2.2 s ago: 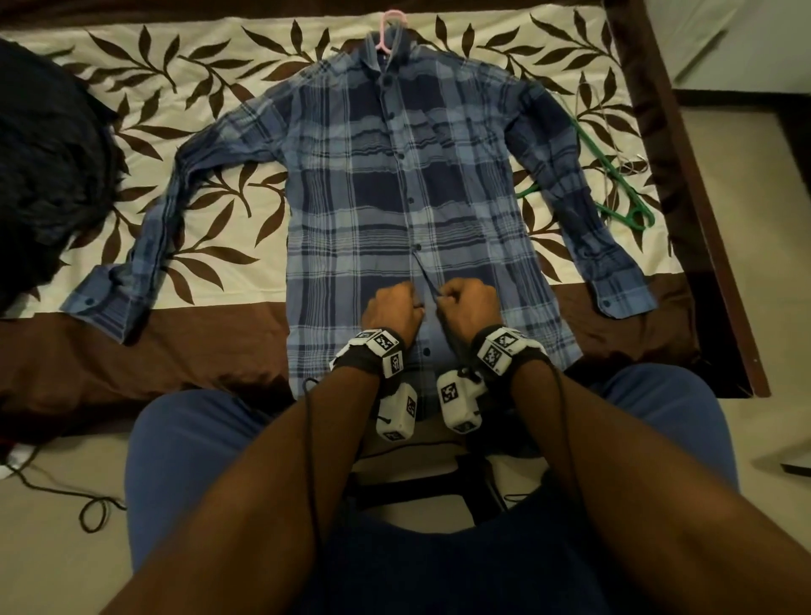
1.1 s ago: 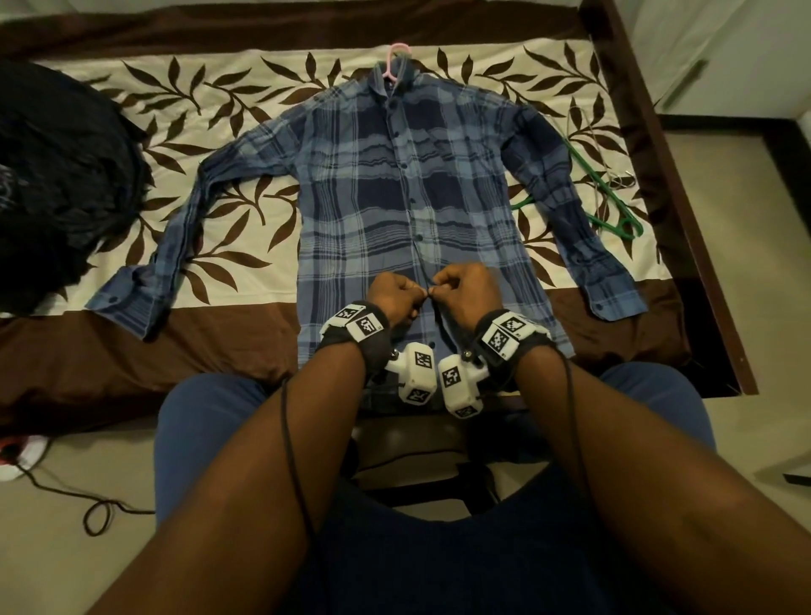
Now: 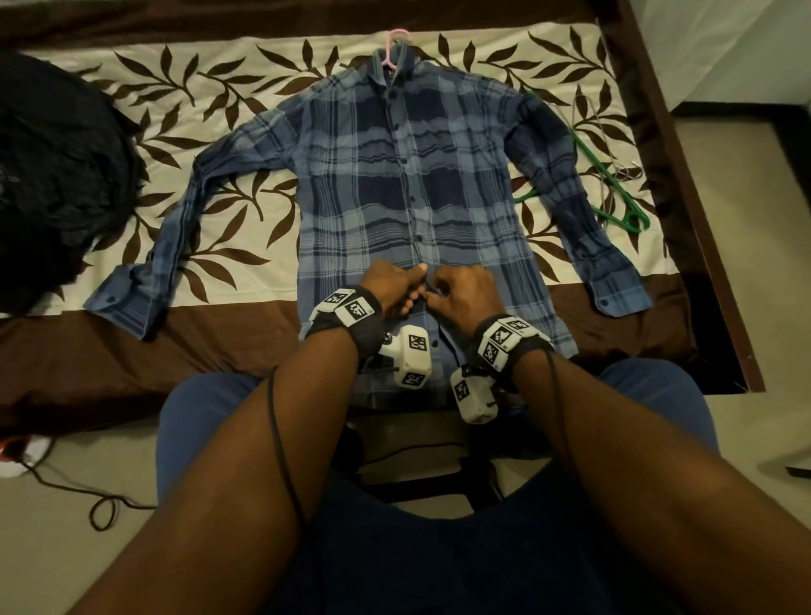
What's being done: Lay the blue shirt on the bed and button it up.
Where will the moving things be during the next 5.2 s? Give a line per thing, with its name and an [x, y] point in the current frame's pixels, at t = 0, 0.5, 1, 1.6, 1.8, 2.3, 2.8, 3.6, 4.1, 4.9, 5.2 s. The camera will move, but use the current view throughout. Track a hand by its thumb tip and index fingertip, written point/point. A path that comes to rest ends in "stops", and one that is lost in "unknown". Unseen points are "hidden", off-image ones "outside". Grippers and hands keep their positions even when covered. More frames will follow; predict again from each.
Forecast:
blue checked shirt: [412, 205] [411, 203] [411, 202] [412, 203] [411, 204] [410, 206] [411, 205] [415, 218] [415, 214] [417, 229] [417, 232]
left hand: [426, 266]/[421, 290] [427, 281]/[425, 289] [432, 284]/[428, 290] [424, 290]/[420, 295] [423, 291]/[420, 295] [423, 290]/[419, 296] [424, 283]/[424, 287] [428, 327]/[422, 319] [424, 331]/[420, 329] [431, 335]/[435, 341] [436, 336]/[441, 339]
right hand: [426, 291]/[441, 299] [430, 290]/[437, 298] [431, 291]/[431, 282] [436, 285]/[436, 279] [437, 288]/[436, 283] [437, 286]/[436, 281] [438, 285]/[437, 278] [463, 335]/[467, 338] [457, 332]/[464, 338] [448, 327]/[446, 314] [451, 335]/[451, 319]

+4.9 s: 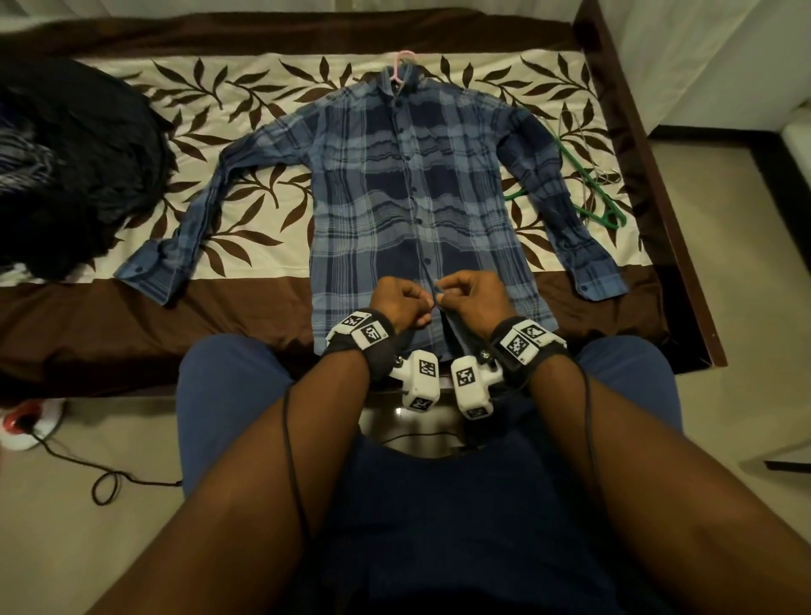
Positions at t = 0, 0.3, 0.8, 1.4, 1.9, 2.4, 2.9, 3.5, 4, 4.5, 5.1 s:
left hand: [426, 306]/[429, 309] [430, 305]/[434, 306] [427, 305]/[433, 306] [432, 276]/[431, 294] [439, 279]/[440, 288] [432, 283]/[435, 290] [439, 290]/[441, 296] [442, 288]/[440, 295] [440, 296]/[437, 302] [434, 298]/[430, 308] [437, 298]/[428, 295]

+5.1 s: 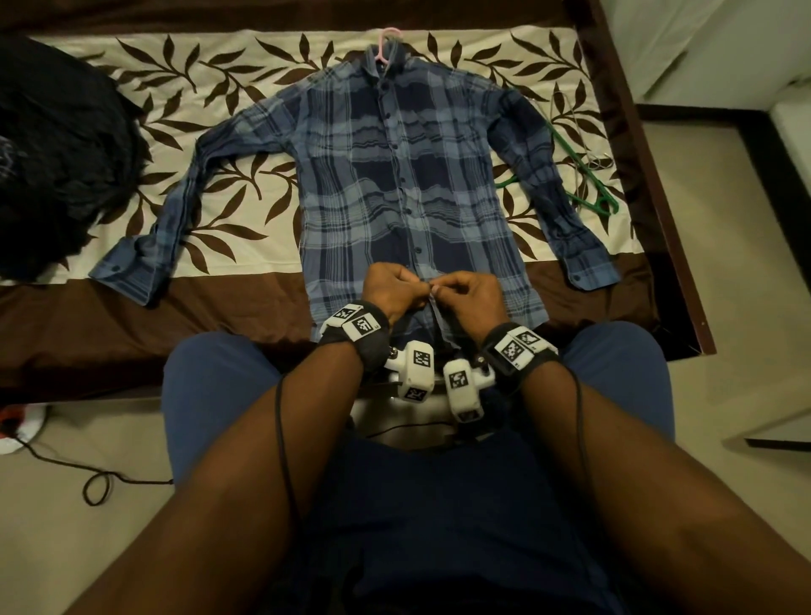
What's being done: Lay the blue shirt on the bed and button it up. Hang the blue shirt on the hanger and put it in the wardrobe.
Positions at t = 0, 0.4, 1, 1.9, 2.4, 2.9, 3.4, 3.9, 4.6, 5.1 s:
blue checked shirt: [403, 193] [402, 194] [404, 200] [399, 192] [397, 185] [399, 182] [367, 81] outside hidden hidden
pink plastic hanger: [381, 57] [381, 57] [381, 57] [381, 57] [379, 56] [383, 62] outside hidden hidden hidden
left hand: [429, 293]/[420, 291] [424, 290]/[415, 275] [432, 316]/[425, 315] [320, 178]/[317, 179] [278, 115]/[261, 105] [271, 111]/[266, 108] [218, 48]/[211, 40] outside unknown
right hand: [436, 290]/[433, 287] [431, 309]/[434, 294] [443, 301]/[437, 298] [443, 164]/[439, 164] [388, 43]/[401, 25] [381, 47]/[392, 41] outside unknown

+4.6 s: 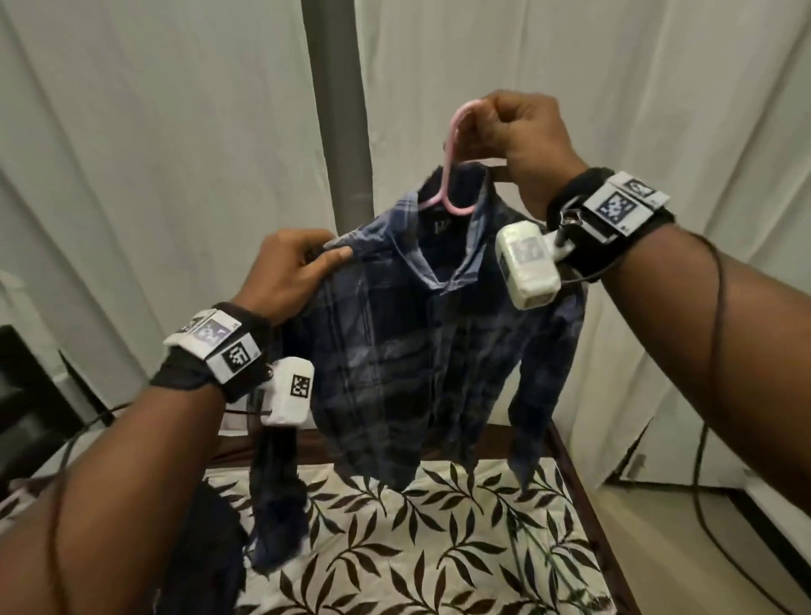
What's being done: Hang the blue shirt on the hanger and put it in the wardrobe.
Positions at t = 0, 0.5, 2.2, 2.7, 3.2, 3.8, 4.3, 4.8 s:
blue checked shirt: [424, 349] [459, 381] hidden [450, 358] hidden hidden [481, 369] outside
pink plastic hanger: [444, 198] [478, 191] hidden [438, 162] hidden hidden [525, 206] outside
left hand: [350, 247]/[337, 265] [360, 277]/[351, 259] unknown
right hand: [470, 105]/[461, 129] [515, 100]/[504, 128] unknown

